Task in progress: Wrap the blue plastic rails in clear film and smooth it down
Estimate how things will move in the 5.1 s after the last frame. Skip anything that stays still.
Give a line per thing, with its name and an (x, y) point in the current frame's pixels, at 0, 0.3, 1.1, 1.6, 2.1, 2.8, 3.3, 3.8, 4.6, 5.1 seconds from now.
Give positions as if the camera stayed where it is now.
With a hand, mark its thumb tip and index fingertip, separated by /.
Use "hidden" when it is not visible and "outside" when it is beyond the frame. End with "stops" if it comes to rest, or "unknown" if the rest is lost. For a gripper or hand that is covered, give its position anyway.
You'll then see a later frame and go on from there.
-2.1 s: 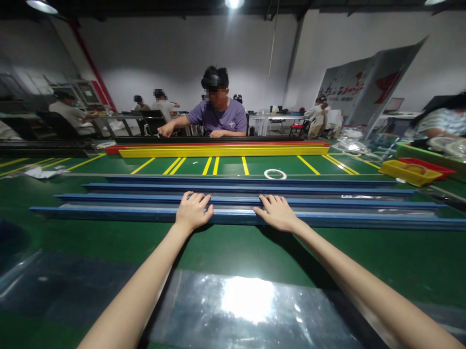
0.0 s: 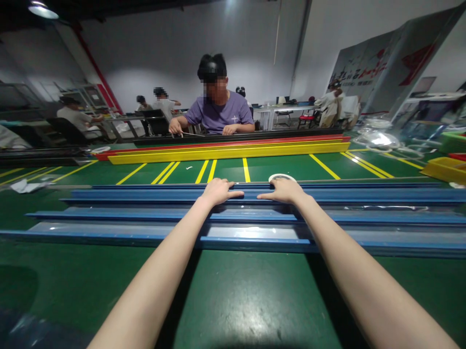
long blue plastic rail: (249, 192) (249, 190) (249, 213) (274, 300) (307, 324) (263, 308) (237, 295) (233, 275) (193, 287) (104, 301)
left hand: (244, 193)/(234, 185) (244, 193)/(234, 182) (250, 230)/(234, 184) (285, 320)/(250, 242) outside/(283, 266) (252, 311)/(229, 260) (232, 292)/(216, 252) (215, 272)/(204, 240) (152, 278)/(159, 245) (239, 265)/(240, 251)
right hand: (260, 196)/(271, 188) (259, 195)/(272, 182) (285, 225)/(302, 186) (321, 297)/(334, 241) (366, 326)/(380, 270) (285, 316)/(309, 276) (307, 301)/(318, 264) (283, 283)/(300, 256) (337, 279)/(338, 266) (258, 270)/(267, 263)

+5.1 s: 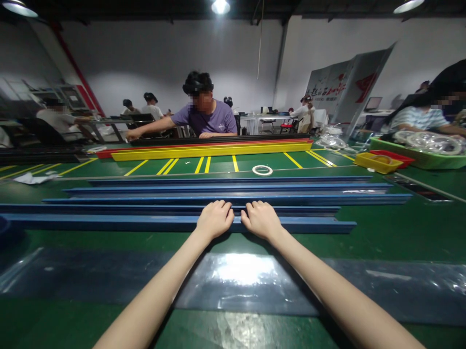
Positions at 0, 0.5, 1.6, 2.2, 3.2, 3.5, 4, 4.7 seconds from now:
long blue plastic rail: (157, 219) (137, 216) (120, 209) (130, 210) (131, 211) (131, 211) (131, 211) (138, 207)
clear plastic film sheet: (229, 282) (229, 282) (229, 282) (232, 278) (228, 251) (230, 242) stops
left hand: (232, 210)/(232, 206) (202, 207)/(206, 204) (236, 219)/(236, 211) (237, 218)/(236, 213) (182, 210)/(186, 214) (175, 190)/(175, 190) (181, 197)/(178, 193) (237, 225)/(237, 212)
right hand: (243, 211)/(249, 212) (270, 209)/(274, 209) (256, 234)/(257, 230) (261, 267)/(270, 260) (288, 218)/(283, 207) (273, 226)/(268, 211) (270, 229)/(265, 210) (273, 230)/(267, 214)

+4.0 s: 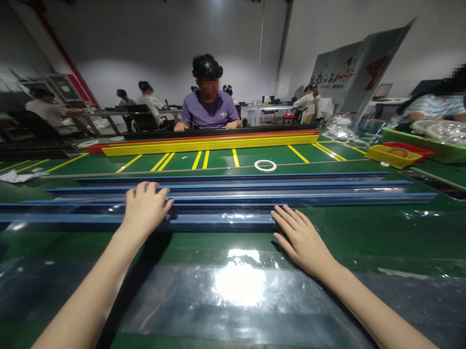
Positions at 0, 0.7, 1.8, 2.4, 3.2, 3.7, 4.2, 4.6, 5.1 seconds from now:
long blue plastic rail: (113, 219) (117, 218) (118, 219) (123, 219) (127, 218) (132, 216) (126, 217) (121, 218) (132, 214)
left hand: (174, 199)/(171, 194) (238, 232)/(237, 216) (238, 236)/(244, 220) (239, 239)/(249, 224) (238, 238)/(248, 224) (236, 236)/(244, 221) (236, 235)/(245, 220) (229, 224)/(231, 216) (228, 224)/(229, 216)
right hand: (276, 235)/(270, 213) (279, 238)/(272, 218) (270, 245)/(266, 222) (274, 244)/(266, 227) (273, 243)/(266, 225) (279, 238)/(271, 222) (286, 229)/(280, 219) (291, 227)/(281, 218) (290, 228)/(281, 220)

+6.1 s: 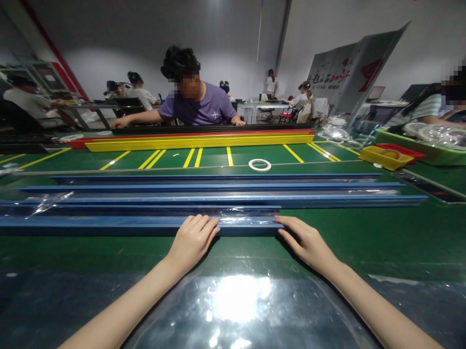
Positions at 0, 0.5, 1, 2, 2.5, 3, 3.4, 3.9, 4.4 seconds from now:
long blue plastic rail: (113, 222) (116, 223) (128, 222) (120, 222) (117, 222) stops

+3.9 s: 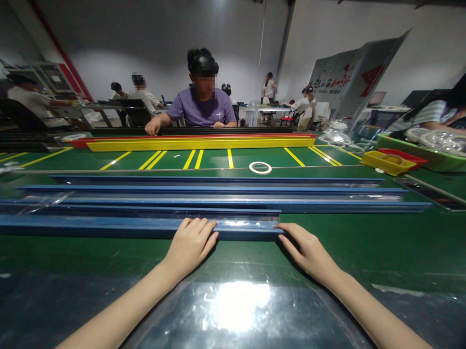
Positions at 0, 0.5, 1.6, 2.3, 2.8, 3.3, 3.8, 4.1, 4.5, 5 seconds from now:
long blue plastic rail: (113, 223) (112, 223) (113, 224) (99, 225) (75, 228) (72, 225) (72, 227) (74, 227) (141, 226) (149, 226)
clear plastic film sheet: (229, 261) (230, 261) (230, 261) (226, 262) (218, 263) (215, 262) (215, 262) (215, 262) (239, 262) (242, 262)
right hand: (282, 238)/(276, 229) (283, 237)/(278, 229) (282, 237)/(276, 230) (281, 236)/(278, 231) (279, 230)/(275, 229) (237, 216)/(244, 224) (237, 215)/(242, 223) (243, 215)/(249, 223) (295, 217)/(301, 227) (300, 218)/(307, 229)

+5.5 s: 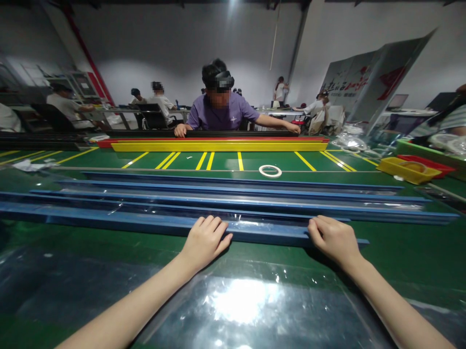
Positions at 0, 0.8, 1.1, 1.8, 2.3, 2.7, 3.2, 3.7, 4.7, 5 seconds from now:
clear plastic film sheet: (255, 262) (254, 263) (254, 264) (255, 264) (254, 264) (254, 265) (246, 266) (251, 266) (250, 266) (255, 267)
right hand: (310, 222)/(316, 234) (309, 221)/(316, 235) (309, 222)/(316, 234) (309, 222)/(316, 234) (309, 222)/(316, 234) (307, 223)/(315, 234) (305, 223)/(311, 230) (254, 220)/(263, 227) (249, 219)/(257, 226) (260, 219)/(267, 227)

